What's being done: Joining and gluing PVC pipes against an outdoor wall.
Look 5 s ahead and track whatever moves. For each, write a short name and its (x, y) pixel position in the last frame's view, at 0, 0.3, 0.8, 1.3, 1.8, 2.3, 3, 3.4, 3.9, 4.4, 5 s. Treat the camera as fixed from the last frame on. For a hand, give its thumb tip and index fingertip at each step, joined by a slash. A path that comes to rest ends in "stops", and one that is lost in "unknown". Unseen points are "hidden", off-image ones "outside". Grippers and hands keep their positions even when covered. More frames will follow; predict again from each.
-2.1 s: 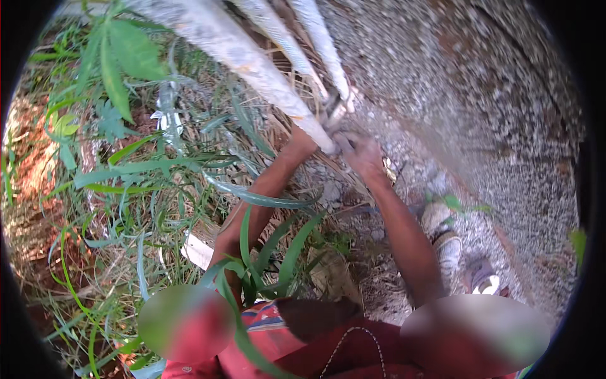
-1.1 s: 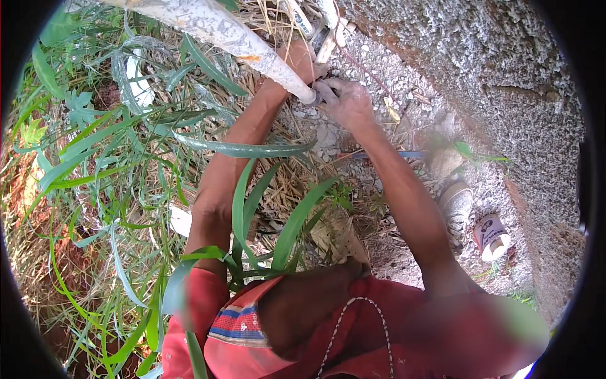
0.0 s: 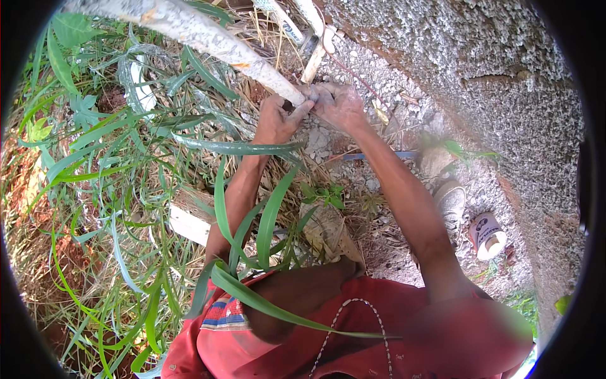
thick paint-spattered white PVC pipe: (218, 43) (198, 57) (166, 116) (170, 130) (173, 120) (175, 99) (182, 106) (201, 80) (208, 51) (178, 68) (173, 70)
small grey pipe fitting: hidden hidden (302, 92) (302, 92) (302, 92) hidden hidden (322, 87) hidden hidden hidden
left hand: (309, 106)/(307, 98) (307, 113)/(302, 102) (299, 140)/(291, 132) (308, 154)/(304, 141) (304, 147)/(300, 137) (299, 133)/(294, 124) (290, 73)/(289, 74) (315, 67)/(298, 71) (327, 40)/(320, 37) (320, 47)/(321, 40) (320, 52)/(321, 44)
right hand: (313, 92)/(311, 94) (318, 101)/(308, 87) (325, 103)/(323, 104) (308, 129)/(313, 150) (320, 127)/(338, 135) (307, 80)/(310, 76) (306, 111)/(306, 102) (313, 100)/(320, 102) (340, 79)/(339, 83) (308, 91)/(313, 93) (306, 89)/(312, 89)

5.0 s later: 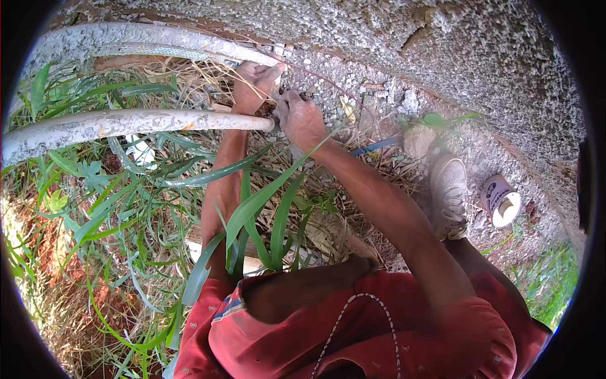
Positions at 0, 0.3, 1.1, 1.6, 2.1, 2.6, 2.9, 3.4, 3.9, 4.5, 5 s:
blue hacksaw blade: (365, 150) (365, 150) (365, 150) (365, 150) (365, 150) (365, 150) (365, 150) (365, 150) (356, 159) (365, 144) (373, 87)
thick paint-spattered white PVC pipe: (161, 120) (162, 123) (162, 104) (163, 103) (163, 99) (216, 87) stops
small grey pipe fitting: hidden (277, 99) (284, 90) (286, 91) (288, 92) (344, 76) hidden hidden hidden hidden hidden
left hand: (281, 68)/(281, 60) (278, 69)/(280, 58) (281, 67)/(280, 63) (285, 73)/(284, 65) (287, 75)/(288, 65) (291, 77)/(287, 68) (291, 76)/(281, 66) (287, 88)/(290, 77) (249, 80)/(263, 75) (269, 98)/(260, 99) (261, 84)/(255, 84)
right hand: (281, 106)/(287, 104) (280, 108)/(285, 105) (287, 96)/(289, 96) (288, 92)/(289, 96) (288, 92)/(291, 94) (348, 76)/(350, 73) (372, 137)/(364, 126) (480, 184)/(480, 169) (397, 139)/(391, 130) (432, 140)/(426, 134) (413, 103)/(402, 88)

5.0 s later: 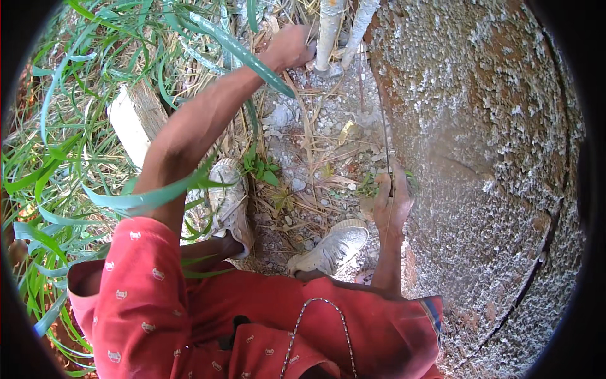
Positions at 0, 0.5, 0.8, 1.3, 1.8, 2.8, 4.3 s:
blue hacksaw blade: (385, 142) (366, 176) (354, 133) (374, 187) (388, 233) (386, 266) (386, 266)
thick paint-spattered white PVC pipe: (329, 24) (329, 24) (274, 1) outside outside outside outside
left hand: (312, 45)/(307, 39) (350, 70)/(340, 58) (332, 68)/(305, 54) (365, 50)/(344, 41) (348, 43)/(339, 42) (324, 42)/(338, 44) outside
right hand: (387, 176)/(391, 160) (381, 217)/(384, 209) (365, 136)/(368, 124) (338, 54)/(349, 45) (340, 170)/(343, 159) (343, 49)/(349, 39) (342, 206)/(349, 197)

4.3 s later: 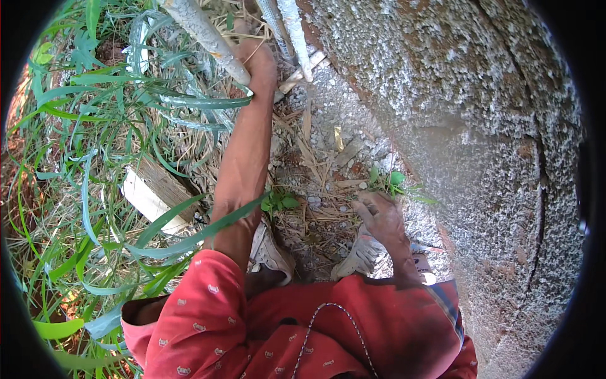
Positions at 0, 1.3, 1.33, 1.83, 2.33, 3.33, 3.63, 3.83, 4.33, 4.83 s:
blue hacksaw blade: (419, 248) (388, 185) (386, 180) (390, 186) (357, 107) (341, 82) (334, 80) (334, 80) (333, 72) (328, 76)
thick paint-spattered white PVC pipe: (206, 34) (205, 51) stops
left hand: (249, 20)/(251, 16) (296, 77)/(285, 81) (296, 77)/(285, 80) (294, 78)/(287, 80) (300, 61)/(294, 70) (314, 55)/(307, 69) (308, 57)/(302, 70) stops
right hand: (360, 205)/(364, 196) (404, 228)/(403, 215) (403, 227)/(402, 214) (400, 215)/(396, 197) (381, 160)/(379, 135) (363, 127)/(362, 104) (360, 126)/(359, 104) (359, 127)/(357, 103) (358, 128)/(353, 97) (356, 126)/(346, 94)

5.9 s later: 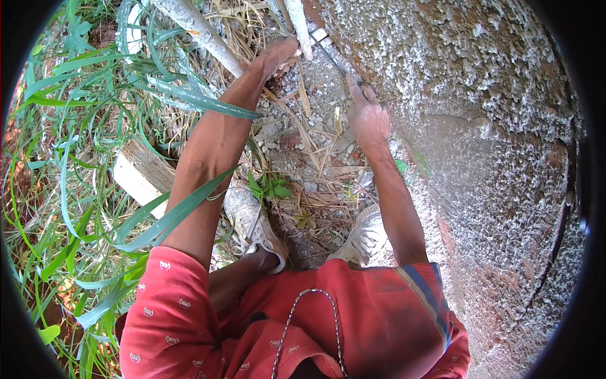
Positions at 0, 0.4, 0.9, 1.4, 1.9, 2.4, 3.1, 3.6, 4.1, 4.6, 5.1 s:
right hand: (355, 106)/(349, 76) (356, 104)/(350, 75) (358, 105)/(349, 76) (355, 103)/(349, 76) (356, 103)/(348, 75) (356, 103)/(348, 75) (355, 103)/(348, 74) (353, 101)/(345, 71) (351, 98)/(341, 71) (348, 98)/(338, 71) (346, 95)/(340, 70)

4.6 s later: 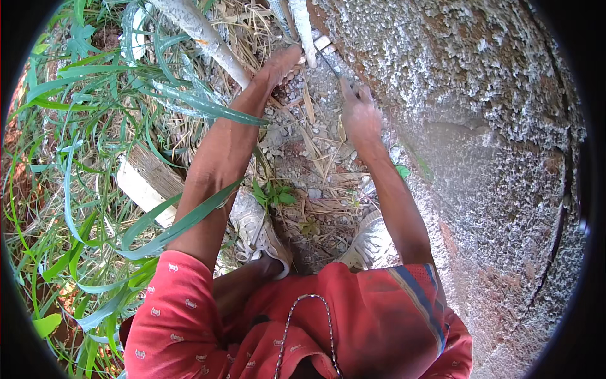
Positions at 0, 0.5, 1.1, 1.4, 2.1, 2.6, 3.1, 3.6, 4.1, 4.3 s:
left hand: (302, 50)/(304, 65) (302, 52)/(308, 65) (298, 50)/(301, 64) (297, 49)/(303, 63) (296, 48)/(300, 63) (300, 47)/(304, 64) (310, 49)/(303, 67) (315, 56)/(303, 72) (314, 58)/(310, 67) (302, 56)/(298, 61)
right hand: (352, 106)/(342, 79) (350, 103)/(344, 78) (353, 101)/(346, 77) (351, 101)/(346, 77) (348, 96)/(341, 71) (344, 90)/(337, 67) (345, 95)/(338, 70) (339, 93)/(341, 69) (349, 91)/(346, 68) (356, 100)/(356, 77)

